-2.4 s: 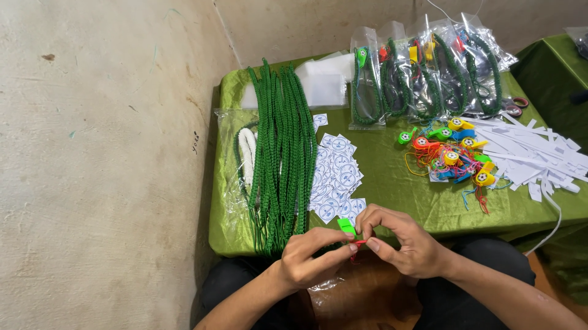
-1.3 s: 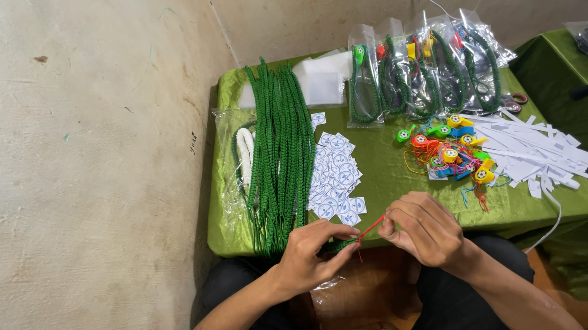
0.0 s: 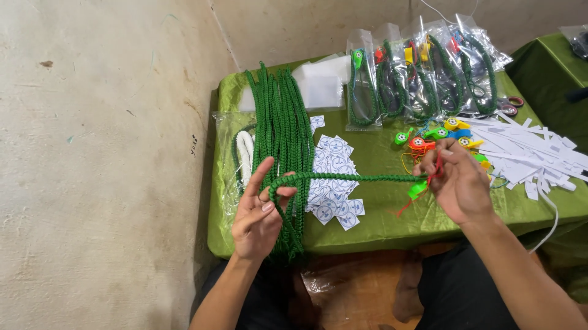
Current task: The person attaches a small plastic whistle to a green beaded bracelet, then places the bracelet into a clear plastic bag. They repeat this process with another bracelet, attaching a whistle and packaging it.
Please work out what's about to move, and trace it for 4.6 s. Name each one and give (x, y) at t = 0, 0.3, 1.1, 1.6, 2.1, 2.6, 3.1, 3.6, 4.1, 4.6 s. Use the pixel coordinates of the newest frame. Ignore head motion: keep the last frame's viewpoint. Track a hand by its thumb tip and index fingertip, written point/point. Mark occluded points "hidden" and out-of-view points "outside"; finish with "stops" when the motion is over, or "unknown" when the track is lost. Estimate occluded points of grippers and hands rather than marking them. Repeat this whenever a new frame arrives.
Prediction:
green braided cord: (317, 176) (289, 172) (289, 198) (286, 204) (290, 204) (295, 204) (297, 206) (300, 203) (316, 213) (338, 190)
green whistle with red string: (417, 190) (393, 221) (350, 251) (354, 248) (351, 247) (354, 245) (354, 245) (362, 240) (377, 246) (389, 242)
left hand: (272, 206)/(269, 160) (257, 197)/(245, 152) (260, 191)/(258, 166) (257, 190)/(255, 162) (264, 192)/(255, 165) (265, 194)/(256, 166) (270, 194)/(251, 169) (261, 184)/(252, 170) (274, 186)/(268, 174) (298, 171)/(292, 160)
right hand: (441, 153)/(438, 153) (385, 192)/(377, 188) (330, 257)/(332, 245) (332, 246)/(326, 246) (323, 254)/(324, 236) (324, 248)/(329, 235) (327, 250)/(334, 240) (334, 249)/(344, 233) (355, 253)/(346, 244) (368, 211)/(355, 216)

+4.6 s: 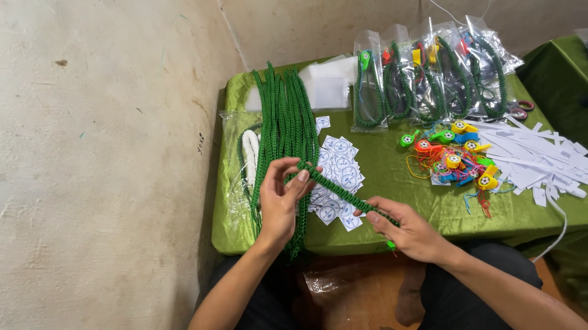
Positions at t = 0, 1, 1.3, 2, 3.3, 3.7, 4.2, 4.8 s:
green braided cord: (342, 192) (434, 116) (437, 117) (463, 118) (376, 174) (382, 165) (414, 150) (371, 221)
green whistle with red string: (391, 245) (436, 195) (440, 200) (414, 196) hidden hidden (420, 207) (423, 213)
clear plastic bag: hidden (326, 92) (328, 93) (375, 99) (322, 177) (314, 168) (333, 177) (382, 272)
left hand: (302, 173)/(296, 161) (329, 104)/(332, 104) (322, 91)/(324, 92) (355, 92)/(365, 95) (272, 147)/(283, 136) (257, 144)/(268, 137) (256, 150)/(260, 137) (387, 280)/(388, 267)
right hand: (371, 213)/(358, 218) (449, 154)/(436, 137) (449, 154)/(442, 148) (451, 153)/(441, 147) (376, 213)/(405, 207) (374, 203)/(401, 199) (401, 186)/(426, 190) (384, 252)/(386, 247)

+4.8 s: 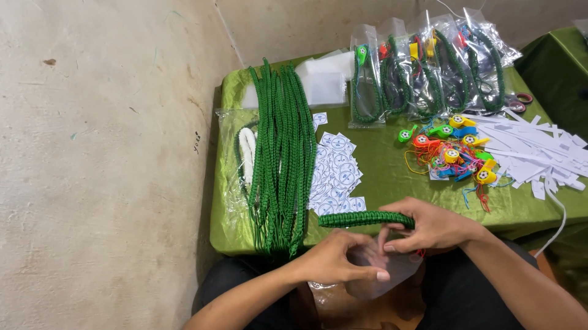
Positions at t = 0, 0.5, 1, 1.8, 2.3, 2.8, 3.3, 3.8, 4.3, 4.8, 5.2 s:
green braided cord: (369, 218) (396, 168) (397, 198) (392, 196) (386, 214) (373, 243) (377, 225) (375, 239) (358, 239) (353, 243) (349, 248)
green whistle with red string: (422, 210) (424, 215) (426, 217) (428, 216) (432, 215) (436, 213) (427, 212) (418, 211) (409, 210) (382, 212) (376, 220)
clear plastic bag: (381, 270) (333, 238) (332, 232) (330, 231) (335, 238) (363, 269) (343, 267) (352, 268) (345, 266) (358, 251) (359, 250)
left hand: (386, 279)/(386, 265) (349, 230)/(347, 223) (343, 224)/(341, 217) (343, 225)/(341, 214) (350, 233)/(345, 227) (379, 258)/(373, 247) (367, 240)/(365, 241) (374, 251)/(371, 240) (371, 246)/(370, 237) (374, 255)/(372, 232) (374, 256)/(373, 232)
right hand: (383, 250)/(385, 245) (426, 184)/(402, 178) (427, 193)/(409, 206) (418, 195)/(406, 206) (405, 209)/(409, 224) (375, 226)/(385, 233) (403, 250)/(381, 221) (395, 236)/(378, 222) (399, 224)/(382, 199) (387, 223)/(384, 212) (383, 224)/(371, 215)

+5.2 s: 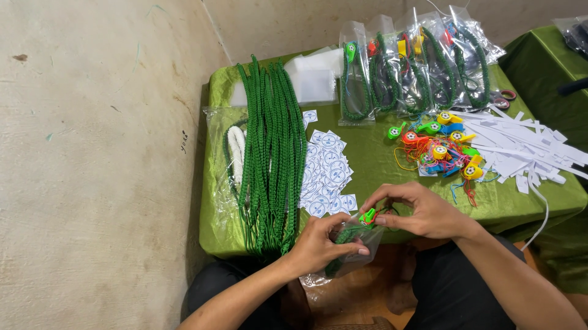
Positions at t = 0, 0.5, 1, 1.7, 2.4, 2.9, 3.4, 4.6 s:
green braided cord: (342, 246) (343, 251) (349, 243) (350, 241) (364, 251) (359, 252) (365, 256) (370, 256)
green whistle with red string: (367, 217) (353, 230) (350, 227) (350, 224) (365, 227) (357, 225) (369, 238) (372, 243)
clear plastic bag: (351, 248) (352, 245) (353, 241) (352, 233) (367, 238) (365, 240) (373, 247) (377, 246)
left hand: (366, 253)/(364, 229) (363, 246)/(360, 227) (364, 240)/(362, 225) (368, 261)/(364, 213) (374, 262)/(376, 247) (370, 259)/(377, 242) (372, 272)/(378, 260) (372, 266)/(378, 254)
right hand: (374, 221)/(363, 212) (371, 252)/(354, 229) (366, 234)/(354, 217) (368, 239)/(353, 229) (386, 232)/(382, 225) (389, 214)/(371, 166) (377, 205)/(371, 199) (390, 224)/(381, 207)

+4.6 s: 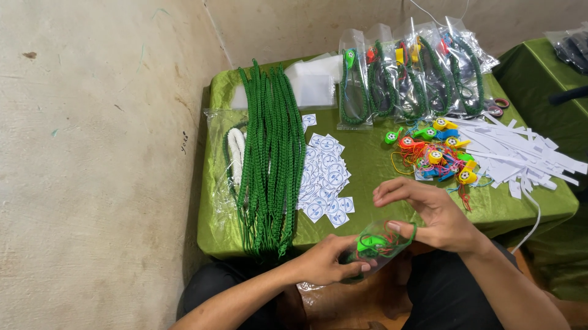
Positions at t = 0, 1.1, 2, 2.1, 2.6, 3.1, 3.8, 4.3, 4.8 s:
green braided cord: (367, 257) (355, 247) (364, 250) (358, 252) (357, 249) (325, 214) (303, 197) (300, 195) (297, 192)
green whistle with red string: (370, 244) (363, 231) (354, 238) (355, 242) (336, 219) (290, 175) (259, 162) (256, 160) (253, 158)
clear plastic bag: (375, 248) (358, 238) (364, 243) (360, 246) (351, 234) (306, 191) (284, 182) (279, 177) (277, 179)
left hand: (370, 267)/(376, 255) (360, 250)/(354, 246) (363, 277)/(376, 228) (364, 270)/(375, 233) (350, 234)/(363, 200) (290, 183)/(291, 152) (260, 169)/(257, 142) (256, 168)/(252, 141) (252, 167)/(247, 141)
right hand: (388, 224)/(379, 208) (384, 230)/(374, 217) (385, 236)/(380, 231) (374, 241)/(373, 241) (367, 244)/(364, 171) (357, 246)/(352, 230) (358, 223)/(350, 220) (357, 224)/(351, 224) (341, 228)/(338, 227)

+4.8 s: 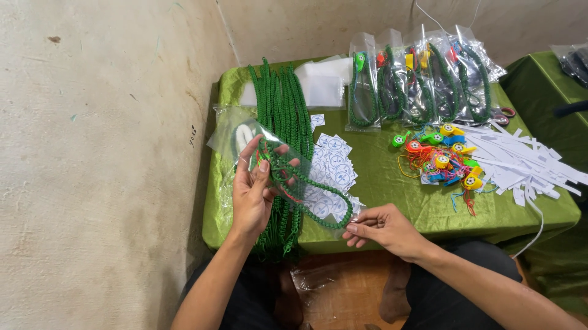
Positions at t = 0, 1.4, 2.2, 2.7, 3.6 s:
green braided cord: (306, 190) (361, 260) (345, 233) (368, 190) (464, 121)
green whistle with red string: (264, 154) (361, 242) (332, 205) (367, 158) (465, 84)
clear plastic bag: (287, 176) (365, 247) (341, 213) (379, 166) (484, 98)
left hand: (264, 162)/(259, 138) (372, 270)/(382, 234) (353, 230)/(345, 218) (350, 233)/(346, 183) (299, 183)/(293, 164)
right hand: (347, 228)/(344, 227) (393, 237)/(389, 235) (361, 256)/(354, 242) (380, 217)/(374, 207) (466, 153)/(471, 137)

